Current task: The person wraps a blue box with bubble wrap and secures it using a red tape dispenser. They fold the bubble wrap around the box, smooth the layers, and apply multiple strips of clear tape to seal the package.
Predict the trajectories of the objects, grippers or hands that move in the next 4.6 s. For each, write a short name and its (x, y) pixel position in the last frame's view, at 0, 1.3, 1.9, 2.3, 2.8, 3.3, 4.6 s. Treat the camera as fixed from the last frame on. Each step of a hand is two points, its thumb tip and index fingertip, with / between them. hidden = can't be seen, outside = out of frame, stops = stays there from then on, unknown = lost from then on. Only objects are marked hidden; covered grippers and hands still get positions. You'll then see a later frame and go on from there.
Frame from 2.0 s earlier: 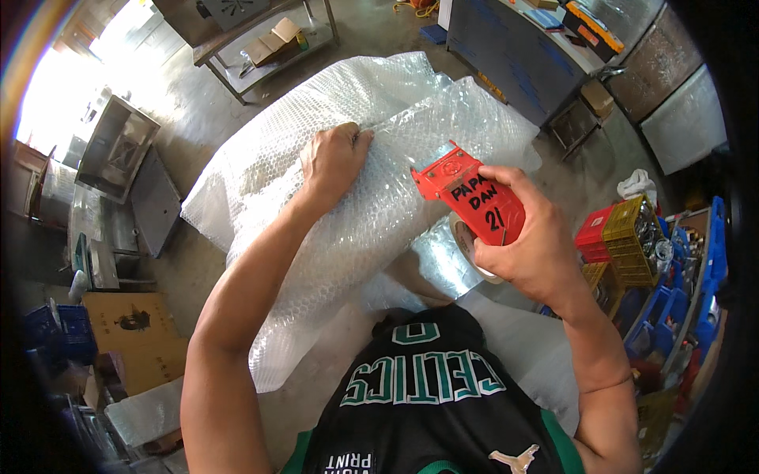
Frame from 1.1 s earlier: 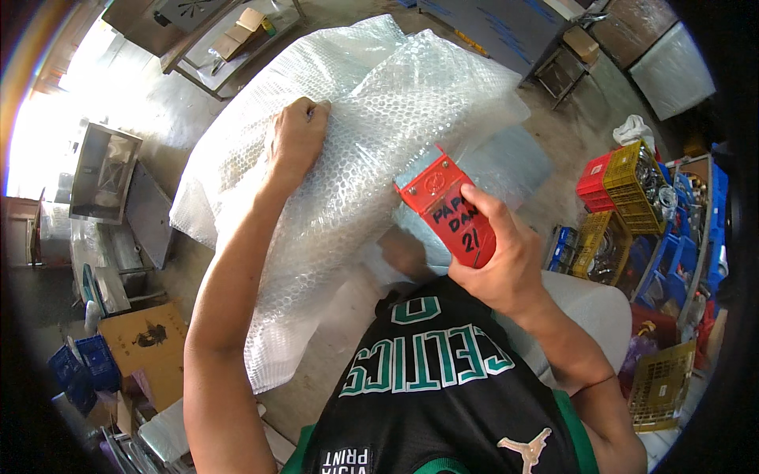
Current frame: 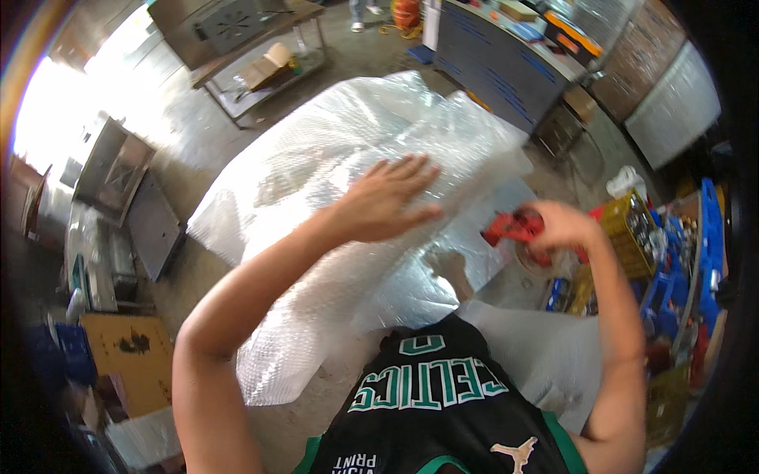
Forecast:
red tape dispenser: (517, 230) (458, 203) (481, 278) (447, 322) (357, 330) (324, 278) (305, 278)
bubble wrap sheet: (350, 201) (340, 204) (336, 205) (296, 231) (257, 235) (328, 213) (305, 222)
left hand: (435, 196)/(427, 160) (301, 213)/(307, 197) (276, 212)/(270, 213) (272, 221)/(278, 211) (279, 265)/(294, 272) (267, 150)/(251, 138) (304, 226)/(307, 216)
right hand: (533, 251)/(523, 215) (478, 240)/(486, 162) (482, 324)/(524, 240) (426, 368)/(490, 308) (376, 359)/(367, 348) (334, 329)/(343, 255) (321, 326)/(325, 242)

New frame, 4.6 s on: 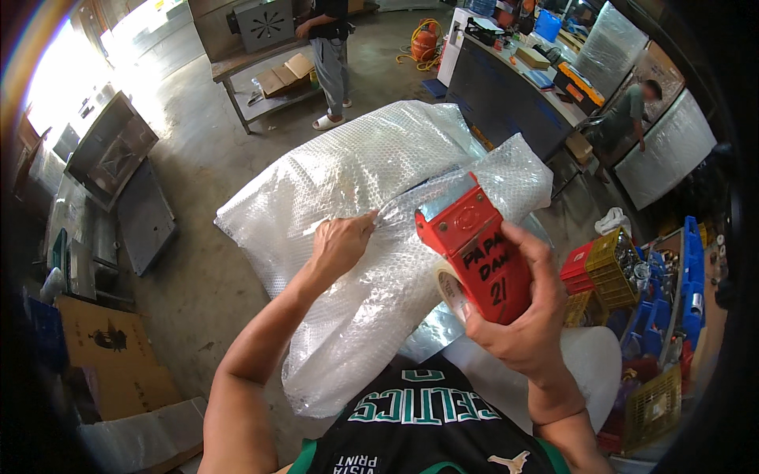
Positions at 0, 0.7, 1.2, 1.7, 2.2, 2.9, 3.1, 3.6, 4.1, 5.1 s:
red tape dispenser: (474, 255) (475, 256) (486, 266) (482, 272) (494, 305) (463, 317) (474, 331) (495, 304) (513, 298) (530, 251)
bubble wrap sheet: (374, 225) (372, 229) (371, 225) (376, 220) (372, 219) (375, 219) (377, 220) (377, 216) (377, 216) (386, 216)
left hand: (373, 229)/(372, 220) (360, 203)/(363, 198) (367, 204)/(360, 193) (371, 211)/(357, 212) (363, 201)/(351, 207) (390, 228)/(387, 203) (426, 313)/(447, 277) (420, 311)/(439, 281) (506, 268)/(505, 269) (372, 131)/(362, 114)
right hand: (474, 302)/(512, 221) (466, 307)/(506, 227) (478, 312)/(517, 238) (478, 319)/(514, 246) (492, 343)/(515, 284) (464, 349)/(485, 305) (470, 359)/(488, 317) (505, 331)/(500, 298) (508, 332)/(553, 290) (523, 293)/(558, 231)

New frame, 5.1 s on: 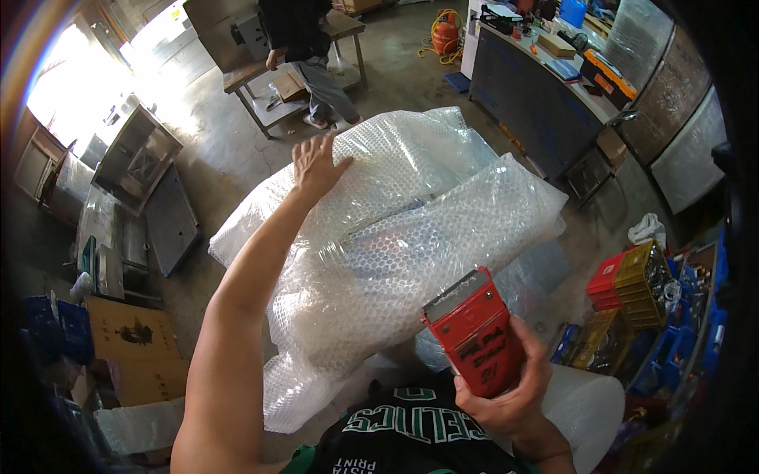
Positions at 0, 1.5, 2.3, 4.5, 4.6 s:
red tape dispenser: (474, 335) (492, 315) (481, 309) (443, 390) (447, 387)
bubble wrap sheet: (379, 237) (375, 241) (368, 238) (365, 249) (366, 249)
left hand: (345, 155)/(334, 136) (360, 230)/(359, 220) (371, 213)/(359, 212) (407, 361)/(430, 320) (405, 358)/(431, 322)
right hand: (458, 380)/(515, 319) (476, 368)/(540, 288) (463, 368)/(534, 280) (451, 399)/(466, 356) (456, 398)/(468, 354)

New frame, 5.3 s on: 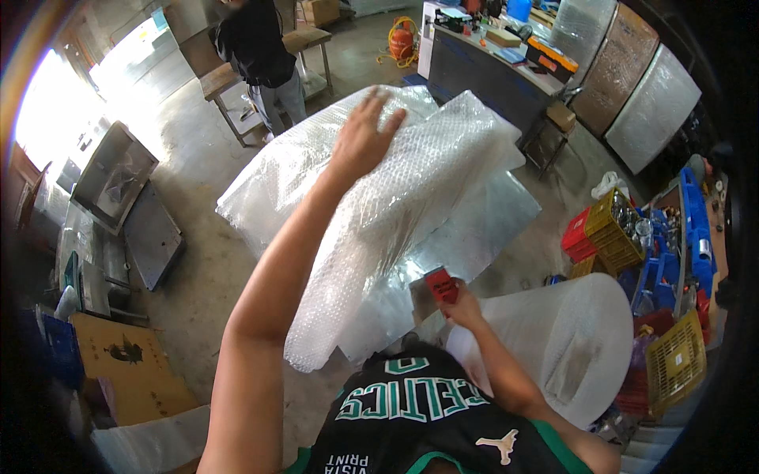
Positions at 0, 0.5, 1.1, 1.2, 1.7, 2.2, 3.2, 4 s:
red tape dispenser: (441, 288) (432, 288) (397, 298) (397, 298) hidden hidden hidden hidden
bubble wrap sheet: (365, 196) (368, 196) (320, 230) (290, 230) (280, 213) (332, 226) (310, 200) (353, 206)
left hand: (406, 126)/(392, 105) (328, 163)/(322, 153) (291, 269)/(323, 276) (277, 250)/(303, 251) (244, 291)/(284, 295) (272, 218)/(289, 223) (229, 145)/(238, 149) (307, 266)/(322, 258)
right hand: (439, 302)/(453, 279) (428, 300)/(430, 281) (361, 354)/(385, 339) (341, 362)/(369, 349) (296, 310)/(338, 309) (372, 389)/(402, 383) (250, 236)/(277, 236) (249, 268)/(268, 272)

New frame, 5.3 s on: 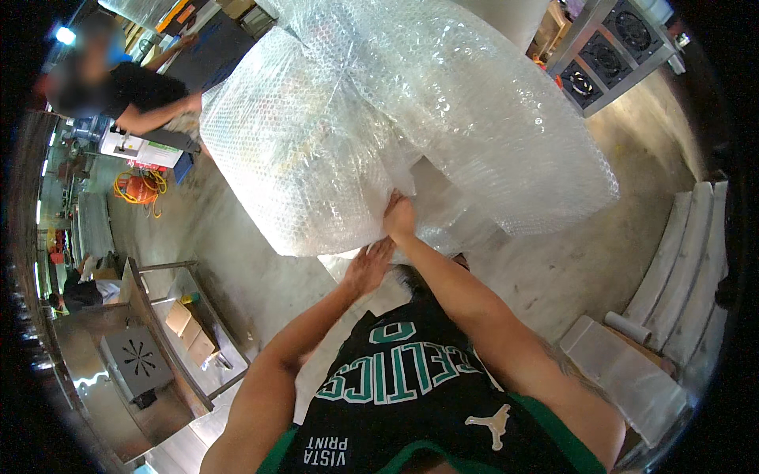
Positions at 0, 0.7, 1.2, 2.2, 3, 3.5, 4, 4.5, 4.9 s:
bubble wrap sheet: (391, 124) (388, 127) (392, 123) (396, 132) (396, 132) (388, 134) (391, 131) (388, 126) (378, 113)
left hand: (386, 265)/(391, 247) (376, 234)/(375, 206) (369, 235)/(368, 224) (368, 238)/(366, 221) (368, 239)/(366, 222) (369, 240)/(367, 222) (359, 238)/(365, 218) (378, 237)/(375, 228) (367, 220)/(366, 233)
right hand: (392, 189)/(393, 200) (420, 256)/(429, 244) (461, 210)/(462, 204) (475, 248)/(481, 242) (476, 250)/(481, 244) (471, 244)/(473, 246) (442, 234)/(441, 233) (431, 248)/(451, 226) (416, 242)/(434, 215)

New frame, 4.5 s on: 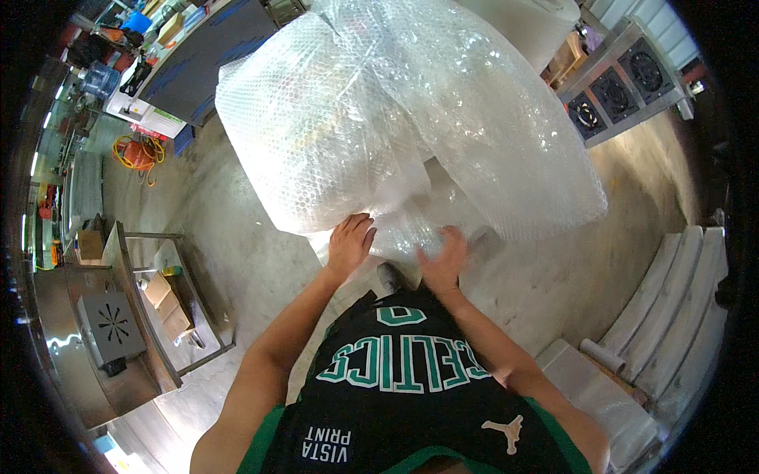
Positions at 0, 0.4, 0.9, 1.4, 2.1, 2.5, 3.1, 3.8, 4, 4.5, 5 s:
red tape dispenser: hidden hidden hidden hidden hidden hidden hidden (486, 73) (486, 73) (472, 70) (533, 103)
bubble wrap sheet: (397, 124) (389, 111) (392, 107) (395, 118) (373, 112) (371, 109) (383, 111) (393, 126) (382, 135) (368, 130) (382, 119)
left hand: (372, 230)/(370, 221) (364, 212)/(360, 225) (368, 223)/(368, 230) (359, 222)/(358, 232) (342, 247)/(310, 228) (338, 220)/(315, 192) (336, 215)/(311, 194) (308, 222)/(268, 198) (303, 230)/(262, 201) (305, 239)/(258, 214) (320, 230)/(271, 209)
right hand: (422, 247)/(444, 229) (407, 241)/(428, 217) (404, 238)/(415, 232) (416, 258)/(423, 247) (377, 226)/(368, 222) (353, 227)/(347, 224) (338, 227)/(340, 226) (606, 137)/(609, 135) (543, 133)/(545, 128) (462, 87)/(459, 70) (524, 126)/(524, 123)

